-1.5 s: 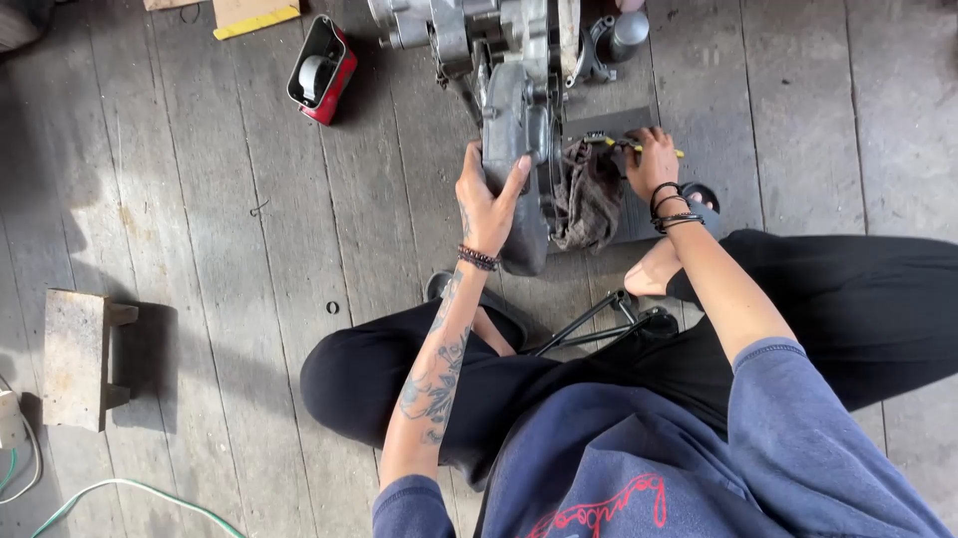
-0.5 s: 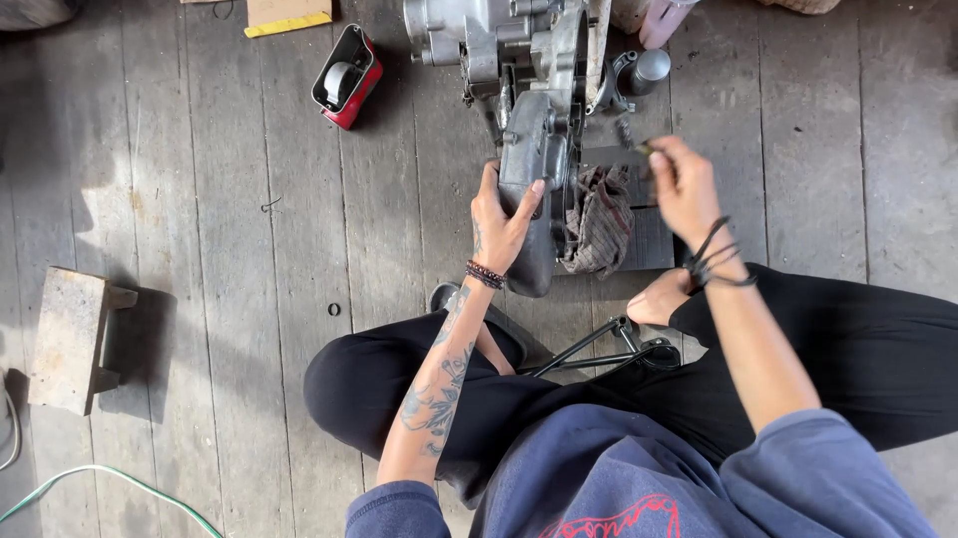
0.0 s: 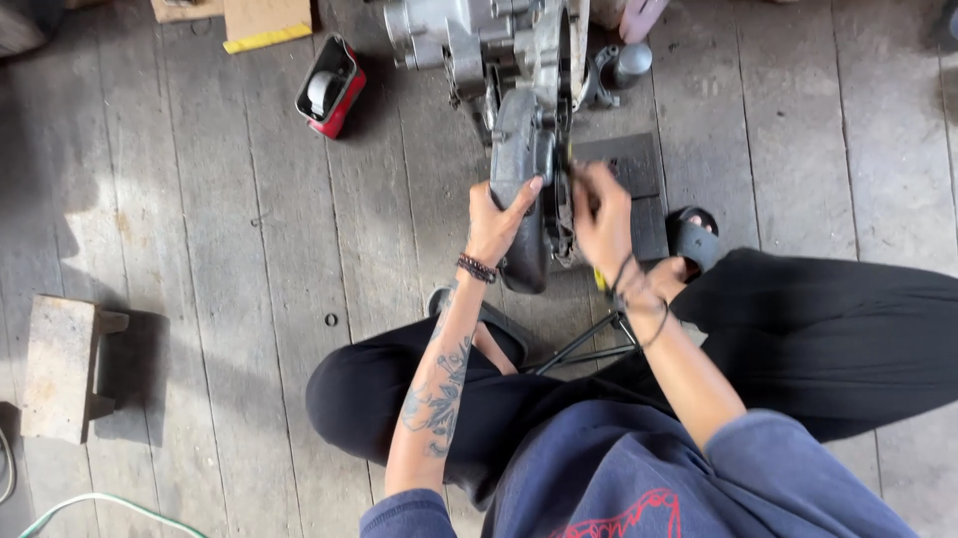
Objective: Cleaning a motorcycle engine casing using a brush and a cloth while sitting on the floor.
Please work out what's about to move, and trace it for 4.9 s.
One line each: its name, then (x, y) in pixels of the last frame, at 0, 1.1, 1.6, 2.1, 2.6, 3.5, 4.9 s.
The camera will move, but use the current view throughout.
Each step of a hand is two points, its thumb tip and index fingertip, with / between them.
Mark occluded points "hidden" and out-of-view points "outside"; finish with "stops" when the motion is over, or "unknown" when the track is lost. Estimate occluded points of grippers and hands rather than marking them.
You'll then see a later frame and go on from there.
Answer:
yellow-handled wire brush: (584, 217) (586, 227) (584, 223) (593, 244) (590, 192) (609, 94) (621, 12)
left hand: (544, 181)/(516, 211) (544, 180)/(521, 206) (544, 183)/(523, 206) (546, 190)/(522, 215) (554, 182)/(531, 199) stops
right hand: (579, 183)/(566, 179) (576, 184)/(561, 182) (577, 176)/(566, 182) (580, 201)/(569, 202) (579, 190)/(568, 188) (599, 93)/(572, 75) (579, 41)/(607, 16)

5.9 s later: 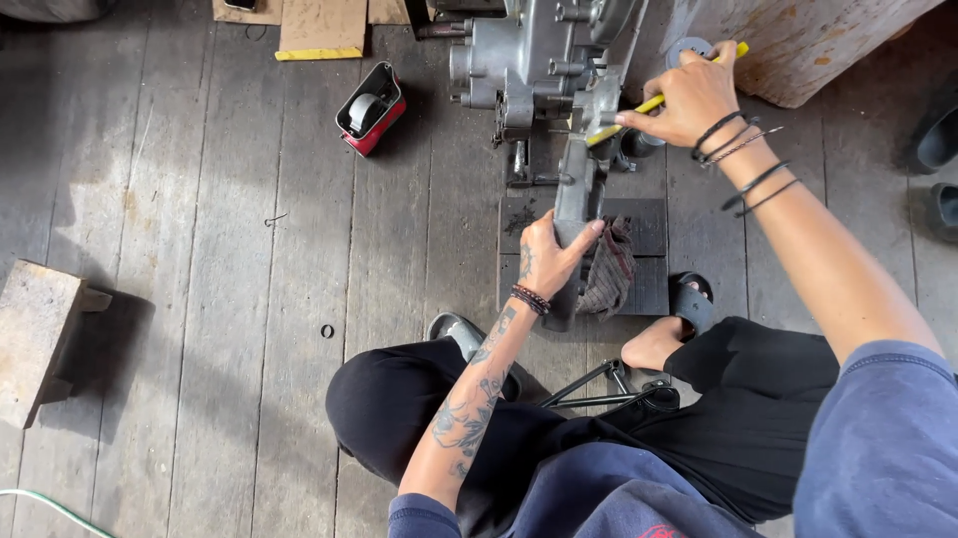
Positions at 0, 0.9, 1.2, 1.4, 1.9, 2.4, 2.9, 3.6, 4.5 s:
yellow-handled wire brush: (656, 100) (653, 105) (653, 111) (654, 102) (658, 108) (669, 110) (663, 115) (666, 114) (626, 187)
right hand: (615, 118)/(652, 105) (616, 124)/(648, 104) (623, 134)/(653, 113) (620, 129)/(649, 103) (626, 133)/(658, 114) (627, 122)/(658, 111) (623, 115)/(660, 114) (633, 121)/(660, 110) (634, 198)/(625, 159)

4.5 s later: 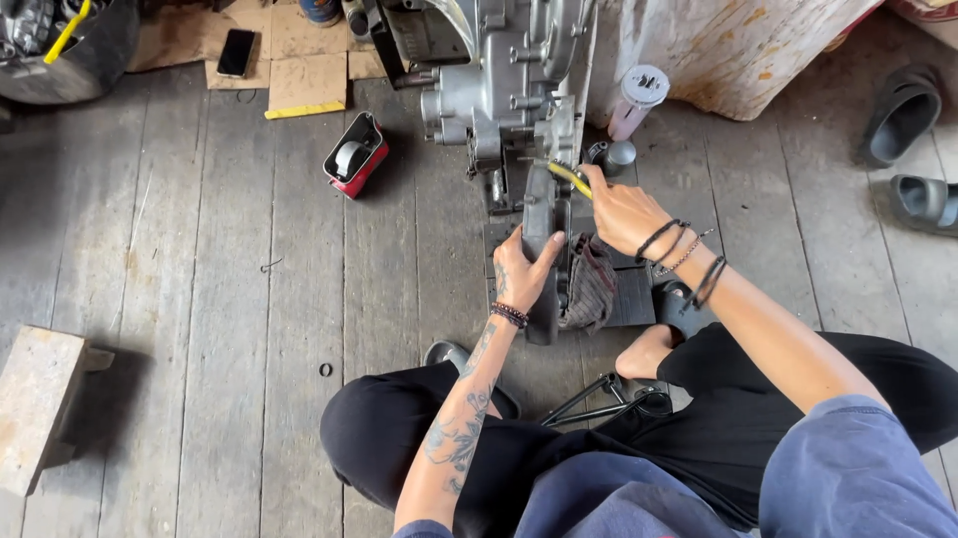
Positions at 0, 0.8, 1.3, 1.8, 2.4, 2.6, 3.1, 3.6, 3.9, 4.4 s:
yellow-handled wire brush: (596, 197) (580, 185) (599, 183) (601, 188) (592, 179) (618, 187) (590, 239) (593, 220) (589, 228) (588, 226)
left hand: (564, 235)/(542, 242) (567, 237)/(544, 235) (561, 233)/(540, 235) (565, 230)/(543, 230) (560, 225)/(540, 226) (553, 220)/(532, 218) (553, 223)/(537, 221) (550, 227)/(534, 228) (541, 226)/(530, 225) (544, 223)/(529, 220)
right hand: (604, 207)/(592, 173) (577, 185)/(572, 175) (600, 179)/(589, 173) (598, 181)/(589, 175) (586, 180)/(581, 171) (621, 187)/(607, 171) (585, 229)/(574, 214) (590, 217)/(578, 208) (585, 219)/(570, 214) (586, 223)/(572, 215)

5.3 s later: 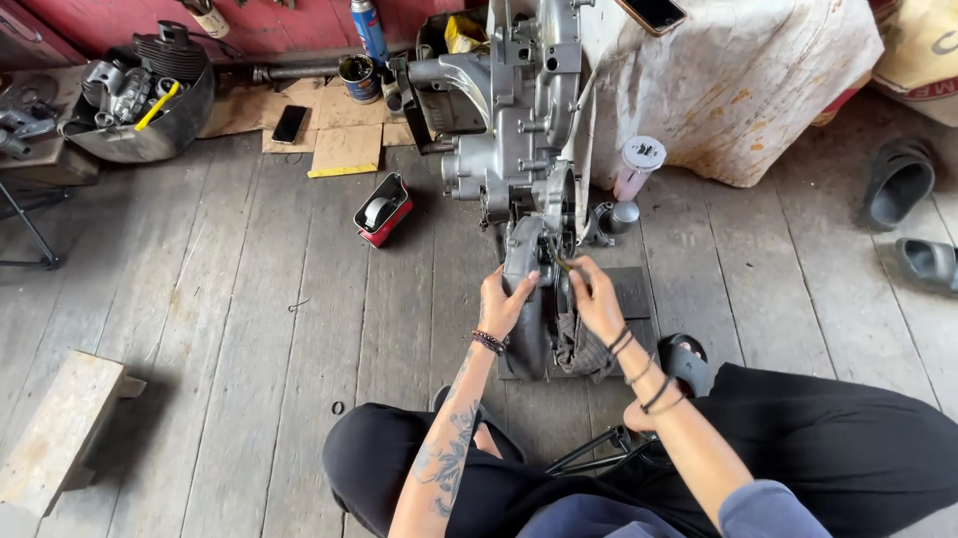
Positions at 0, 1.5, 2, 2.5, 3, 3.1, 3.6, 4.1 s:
yellow-handled wire brush: (578, 278) (573, 307) (593, 270) (617, 236) (611, 270) (612, 276) (591, 307) (594, 283)
left hand: (536, 275)/(524, 279) (509, 256)/(517, 284) stops
right hand: (570, 272)/(561, 267) (566, 278)/(555, 273) (581, 255)/(572, 257) (615, 241)/(593, 230) (590, 266)/(583, 265) (594, 272)/(587, 267) (578, 293)/(571, 293) (580, 280)/(575, 279)

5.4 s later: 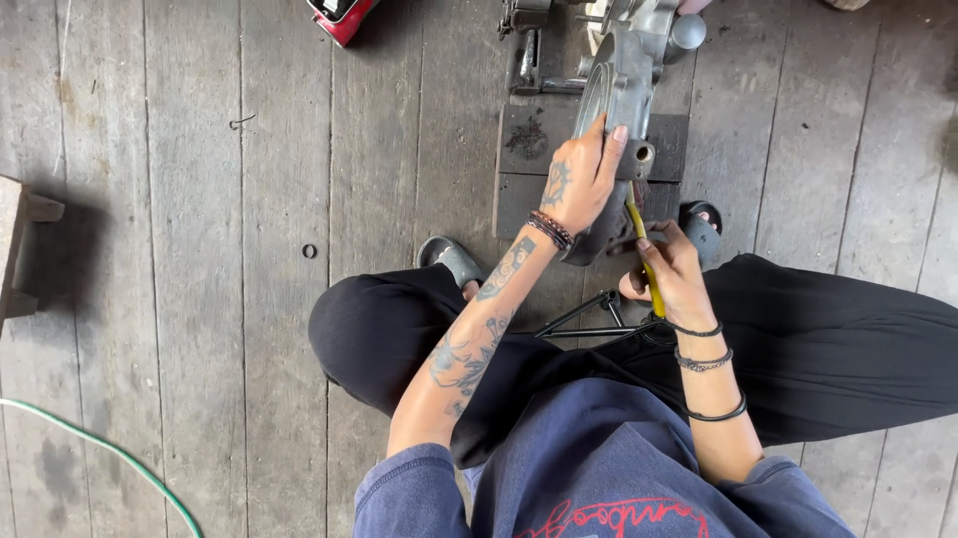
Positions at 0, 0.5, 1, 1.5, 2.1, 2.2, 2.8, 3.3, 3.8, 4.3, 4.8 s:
grey metal engine casing: (620, 112) (613, 80) (611, 61) (608, 101) (592, 175) (602, 177) (603, 153) (625, 159) (626, 146) (654, 160) (639, 152)
yellow-handled wire brush: (644, 247) (643, 221) (657, 174) (661, 145) (645, 205) (661, 207) (650, 206) (656, 199) (661, 184) (694, 163) (678, 158)
left hand: (624, 130)/(610, 115) (604, 118)/(599, 111) (608, 113)/(604, 105) (578, 136)/(581, 126) (552, 204)/(559, 193) (562, 206)/(569, 196) (564, 172)/(575, 157) (592, 179)/(601, 196) (593, 206)/(593, 153) (680, 331)/(678, 313) (599, 424)/(591, 377)
right hand: (643, 245)/(641, 223) (646, 241)/(639, 215) (646, 168)/(644, 158) (638, 145)/(661, 152) (617, 206)/(643, 212) (630, 204)/(659, 214) (620, 213)/(636, 217) (603, 217)/(648, 167) (625, 186)/(643, 191) (662, 190)/(666, 178) (661, 181)/(656, 163)

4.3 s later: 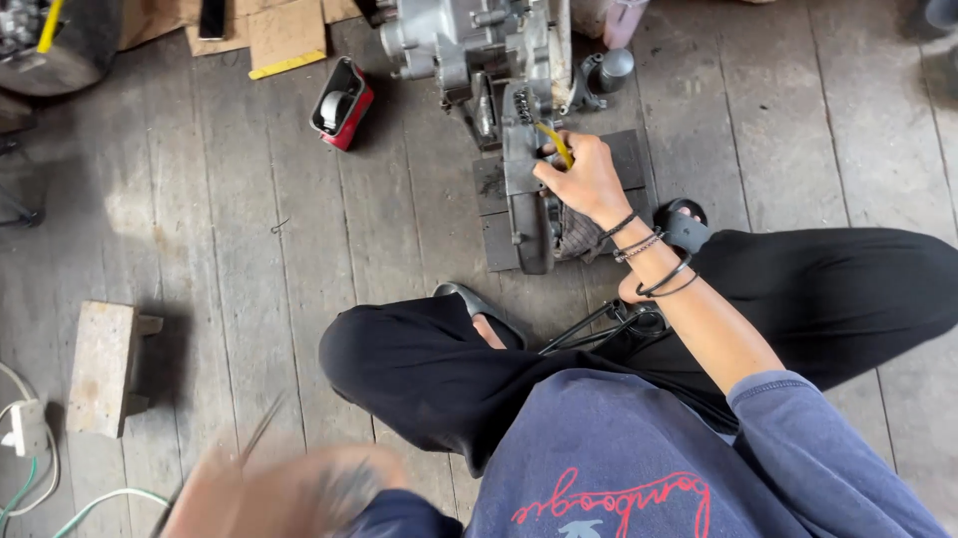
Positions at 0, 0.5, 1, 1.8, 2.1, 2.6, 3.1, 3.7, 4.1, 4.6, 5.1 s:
grey metal engine casing: (528, 149) (513, 146) (516, 142) (507, 128) (510, 147) (500, 117) (489, 115) (498, 116) (494, 118) stops
yellow-handled wire brush: (558, 143) (543, 142) (559, 143) (541, 120) (538, 105) (540, 78) (541, 87) (534, 85) (548, 82) (555, 79) (554, 94)
left hand: (481, 220)/(471, 205) (400, 264)/(398, 242) (315, 377)/(331, 332) (543, 193)/(492, 150) (536, 217)/(494, 180) (536, 197)/(514, 174) (529, 190)/(510, 178) (529, 191)/(516, 185) (527, 191)/(515, 179) (524, 190)/(512, 178) (527, 175)/(512, 171)
right hand: (541, 170)/(545, 161) (535, 162)/(530, 151) (548, 159)/(547, 155) (527, 157)/(515, 101) (510, 120)/(538, 117) (509, 98)/(526, 93) (513, 125)/(533, 125) (516, 91)/(537, 94) (521, 106)/(542, 110) (527, 95)/(551, 105) (519, 131)/(542, 135)

